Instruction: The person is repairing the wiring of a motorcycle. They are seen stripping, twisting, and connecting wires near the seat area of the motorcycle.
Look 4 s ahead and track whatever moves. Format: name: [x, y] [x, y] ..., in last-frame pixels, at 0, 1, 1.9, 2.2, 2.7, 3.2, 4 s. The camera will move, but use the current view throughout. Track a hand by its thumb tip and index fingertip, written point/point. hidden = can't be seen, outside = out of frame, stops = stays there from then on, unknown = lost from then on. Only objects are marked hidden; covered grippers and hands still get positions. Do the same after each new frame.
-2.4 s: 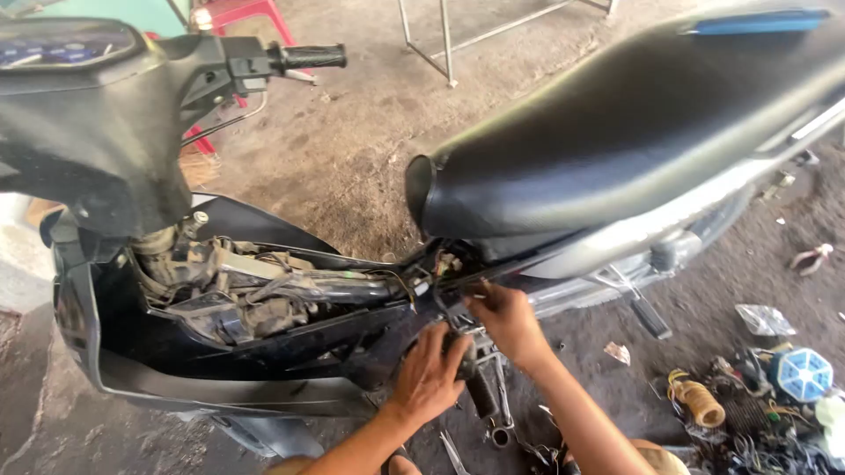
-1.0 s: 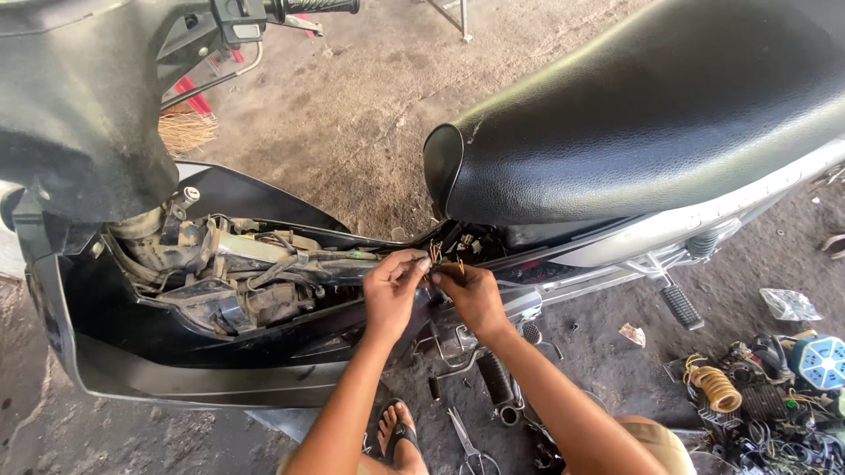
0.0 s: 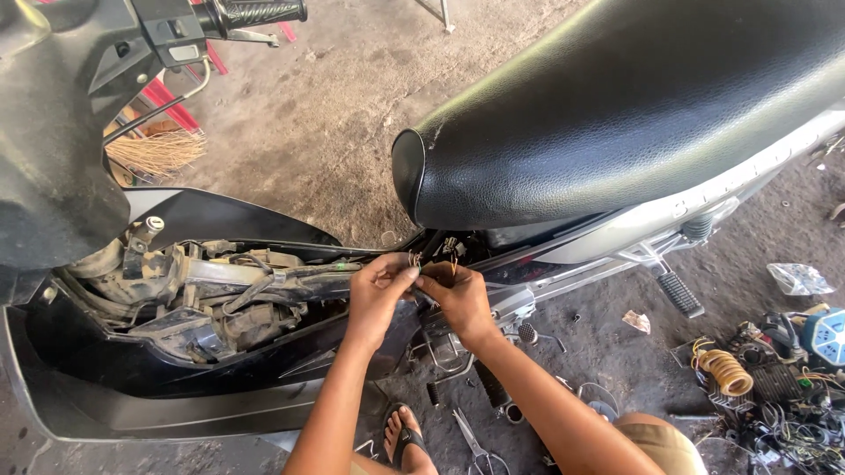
right hand: [419, 280]/[419, 273] [430, 276]/[432, 267] [447, 264]/[443, 270] [451, 262]/[449, 266] [453, 262]/[452, 264] [449, 279]/[455, 267] [443, 280]/[445, 275]

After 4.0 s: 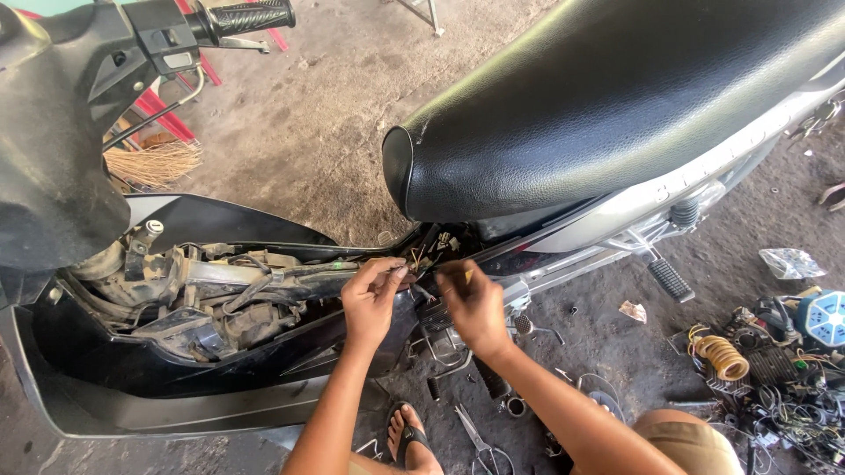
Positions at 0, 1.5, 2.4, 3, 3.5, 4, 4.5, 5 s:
left hand: [401, 270]/[401, 261] [397, 262]/[398, 261] [410, 266]/[409, 266] [419, 288]/[419, 280] [406, 277]/[410, 272] [415, 282]/[412, 275] [396, 278]/[397, 277] [405, 286]/[404, 284]
right hand: [441, 278]/[442, 273] [420, 285]/[420, 285] [420, 289]/[421, 282] [422, 286]/[422, 278] [427, 282]/[429, 274] [423, 285]/[423, 275] stops

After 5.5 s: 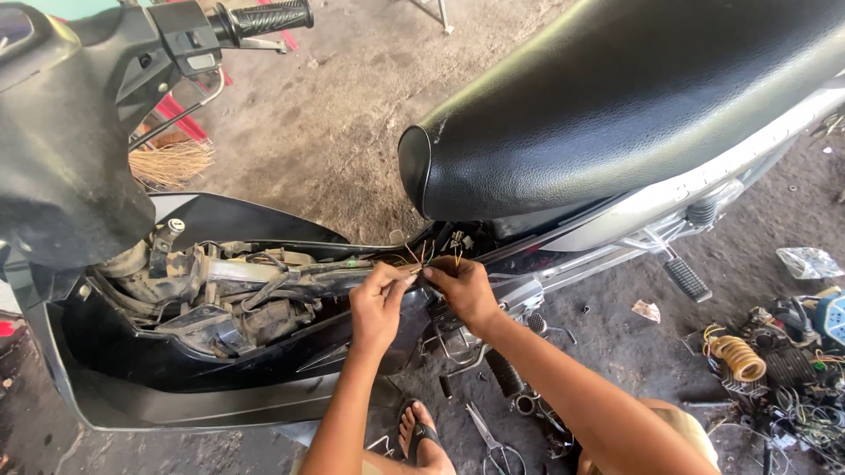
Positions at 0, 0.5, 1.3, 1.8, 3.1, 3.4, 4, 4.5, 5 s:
left hand: [411, 278]/[409, 278] [398, 267]/[397, 262] [415, 278]/[416, 270] [404, 272]/[408, 259] [416, 285]/[418, 279] [407, 285]/[408, 282] [413, 286]/[412, 274] [416, 290]/[405, 266] [421, 293]/[406, 273]
right hand: [425, 270]/[424, 267] [442, 276]/[434, 276] [424, 290]/[413, 292] [429, 280]/[420, 277] stops

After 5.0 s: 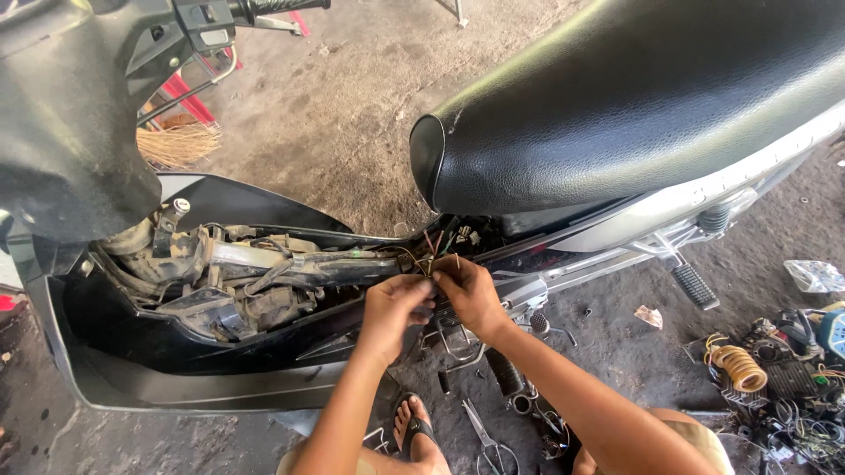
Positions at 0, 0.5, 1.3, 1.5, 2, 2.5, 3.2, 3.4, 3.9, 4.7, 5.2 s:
left hand: [430, 291]/[415, 270] [421, 279]/[419, 276] [428, 288]/[416, 273] [421, 281]/[416, 276] [430, 288]/[418, 278] [410, 275]/[412, 273] [421, 248]/[424, 252] [405, 249]/[414, 258] [420, 264]/[418, 261] [429, 265]/[424, 266] [417, 269]/[417, 261]
right hand: [435, 274]/[434, 271] [435, 276]/[432, 271] [435, 276]/[433, 272] [435, 276]/[433, 272] [437, 280]/[435, 276] [434, 288]/[431, 284] [441, 297]/[437, 293] [453, 288]/[447, 285] [490, 271]/[484, 268] [409, 323]/[402, 325] [439, 277]/[437, 281]

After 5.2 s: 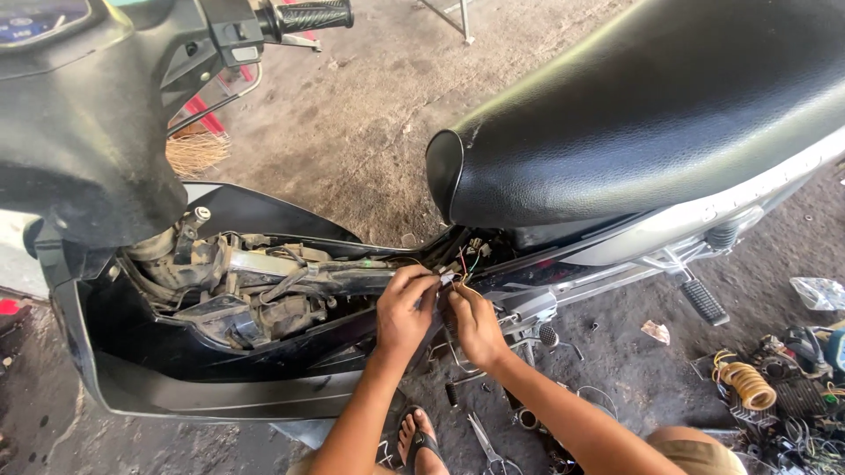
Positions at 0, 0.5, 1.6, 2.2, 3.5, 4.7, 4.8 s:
left hand: [433, 283]/[433, 275] [438, 298]/[441, 282] [436, 295]/[432, 266] [440, 286]/[444, 289] [436, 293]/[441, 297] [429, 273]/[432, 277] [424, 270]/[429, 272]
right hand: [454, 291]/[451, 294] [455, 295]/[442, 299] [459, 286]/[453, 279] [456, 297]/[449, 282] [457, 305]/[446, 278] [487, 303]/[486, 301] [498, 276]/[497, 267]

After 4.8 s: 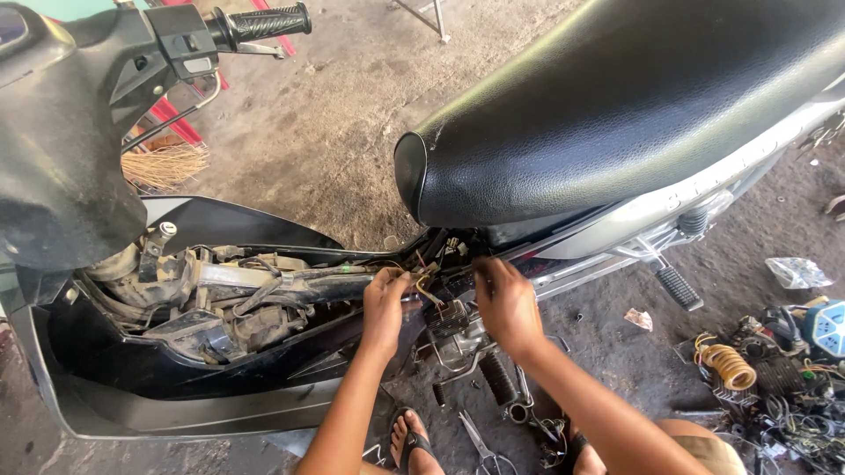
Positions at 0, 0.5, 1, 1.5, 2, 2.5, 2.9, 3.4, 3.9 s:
bundle of thin colored wires with connector: [424, 280] [420, 275] [417, 276] [411, 276] [420, 263] [430, 249] stops
left hand: [405, 273]/[411, 274] [405, 274]/[407, 267] [408, 296]/[403, 272] [423, 300]/[408, 277] [430, 279]/[416, 273] [431, 249]/[413, 245] [443, 245]/[422, 237] [437, 247]/[418, 235] [440, 247]/[415, 231]
right hand: [478, 275]/[477, 267] [458, 254]/[460, 243] [446, 261]/[447, 239] [445, 254]/[447, 240] [464, 258]/[454, 241] [463, 253]/[463, 234] [465, 250]/[459, 232] [472, 248]/[469, 236] [449, 255]/[450, 244]

